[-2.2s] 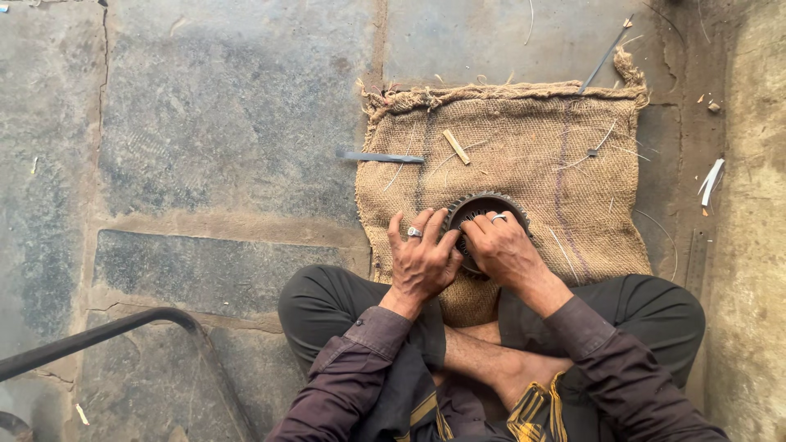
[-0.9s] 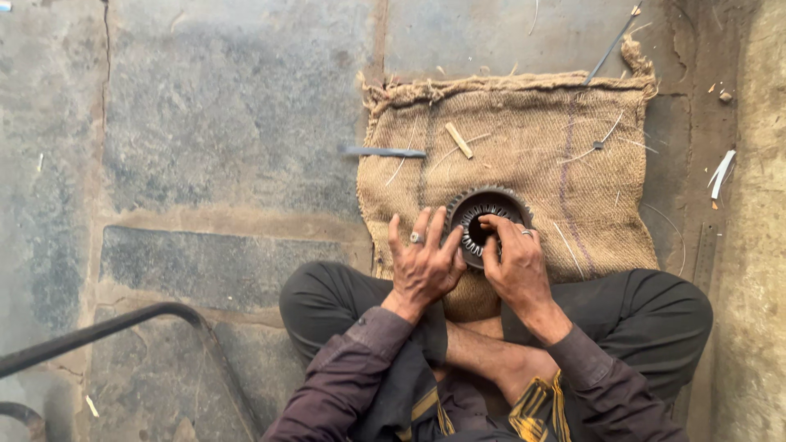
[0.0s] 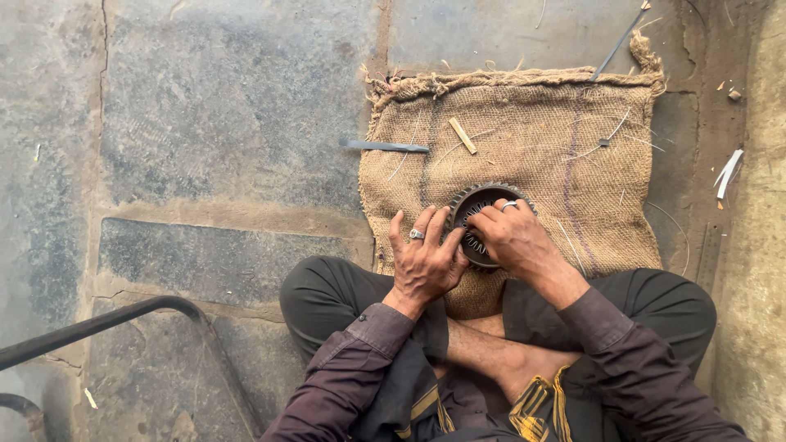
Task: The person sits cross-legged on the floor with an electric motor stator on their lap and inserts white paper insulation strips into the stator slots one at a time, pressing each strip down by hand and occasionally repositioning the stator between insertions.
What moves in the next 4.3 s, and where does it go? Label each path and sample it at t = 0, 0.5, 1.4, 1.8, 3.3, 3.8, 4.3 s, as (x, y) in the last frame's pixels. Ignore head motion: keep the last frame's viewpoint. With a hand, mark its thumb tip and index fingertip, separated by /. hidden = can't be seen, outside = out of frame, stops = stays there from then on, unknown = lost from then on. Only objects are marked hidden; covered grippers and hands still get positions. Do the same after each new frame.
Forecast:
right hand: (479, 233)/(472, 221) (481, 232)/(478, 226) (488, 242)/(480, 231) (489, 245)/(476, 230) (475, 245)/(473, 234) (478, 240)/(480, 232) (481, 238)/(474, 232)

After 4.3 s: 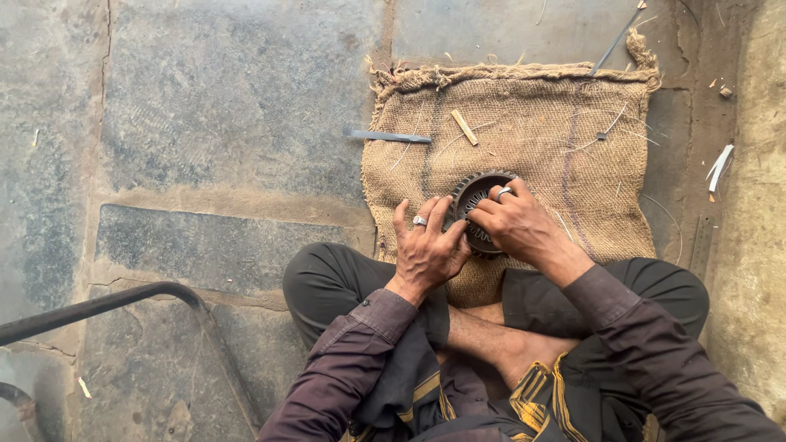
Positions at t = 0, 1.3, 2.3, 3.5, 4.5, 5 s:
round finned metal motor stator: (490, 212) (493, 214) (494, 214) (496, 215) (511, 216) (513, 220)
left hand: (465, 235)/(462, 219) (468, 238)/(464, 221) (472, 244)/(467, 225) (476, 238)/(464, 228) (488, 240)/(484, 228) (497, 266)/(493, 240)
right hand: (485, 219)/(477, 213) (485, 228)/(475, 214) (505, 240)/(482, 221) (523, 229)/(518, 219) (534, 231)/(529, 219) (533, 237)/(528, 225)

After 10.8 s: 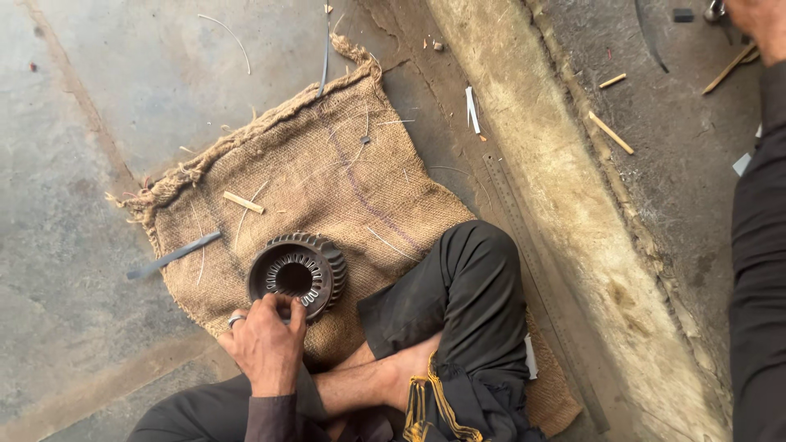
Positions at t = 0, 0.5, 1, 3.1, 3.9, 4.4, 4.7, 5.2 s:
hammer with dark and orange handle: hidden hidden hidden (511, 136) (420, 163) stops
left hand: (300, 300)/(285, 306) (299, 301)/(284, 306) (298, 300)/(284, 306) (305, 293)/(292, 298) (305, 295)/(293, 297) (307, 285)/(278, 272) (286, 306)/(278, 297) (295, 334)/(289, 311)

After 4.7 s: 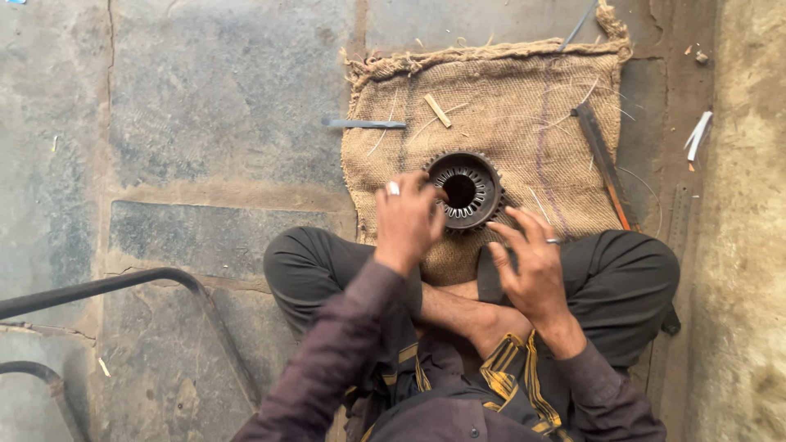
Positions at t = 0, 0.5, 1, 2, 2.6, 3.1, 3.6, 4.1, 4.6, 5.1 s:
round finned metal motor stator: (463, 192) (459, 190) (456, 188) (477, 149) (431, 155) (406, 161) (407, 166) (422, 160) (411, 151) (449, 220)
left hand: (440, 208)/(438, 196) (437, 233)/(443, 212) (382, 203)/(384, 186) (494, 101)/(466, 77) (419, 105)/(413, 95) (378, 113)/(377, 108) (371, 197)/(367, 193) (366, 172)/(343, 153) (350, 131)/(370, 115) (407, 190)/(423, 176)
right hand: (490, 245)/(491, 224) (455, 240)/(454, 211) (464, 210)/(457, 199) (501, 102)/(488, 104) (460, 147)/(469, 130) (418, 185)/(453, 149) (377, 201)/(368, 145) (404, 188)/(417, 128) (450, 89)/(422, 89) (497, 193)/(479, 179)

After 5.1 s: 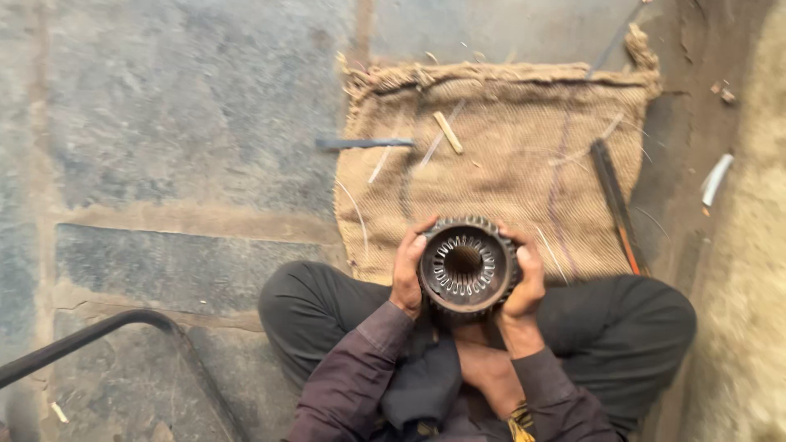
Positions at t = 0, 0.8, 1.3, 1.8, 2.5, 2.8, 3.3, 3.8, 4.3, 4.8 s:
round finned metal motor stator: (467, 266) (480, 283) stops
left hand: (423, 234)/(438, 215) (456, 271)/(453, 239) (456, 274)/(454, 239) (455, 273)/(454, 239) (455, 272)/(454, 238) (455, 272)/(453, 239) (454, 272)/(452, 238) (453, 271)/(452, 237) (452, 271)/(449, 237) (472, 285)/(470, 260)
right hand: (524, 246)/(503, 226) (494, 273)/(495, 254) (482, 266)/(486, 252) (483, 259)/(486, 252) (486, 258)/(487, 251) (502, 281)/(490, 261) (478, 258)/(484, 251) (478, 260)/(478, 250) (480, 260)/(481, 252) (491, 271)/(485, 259)

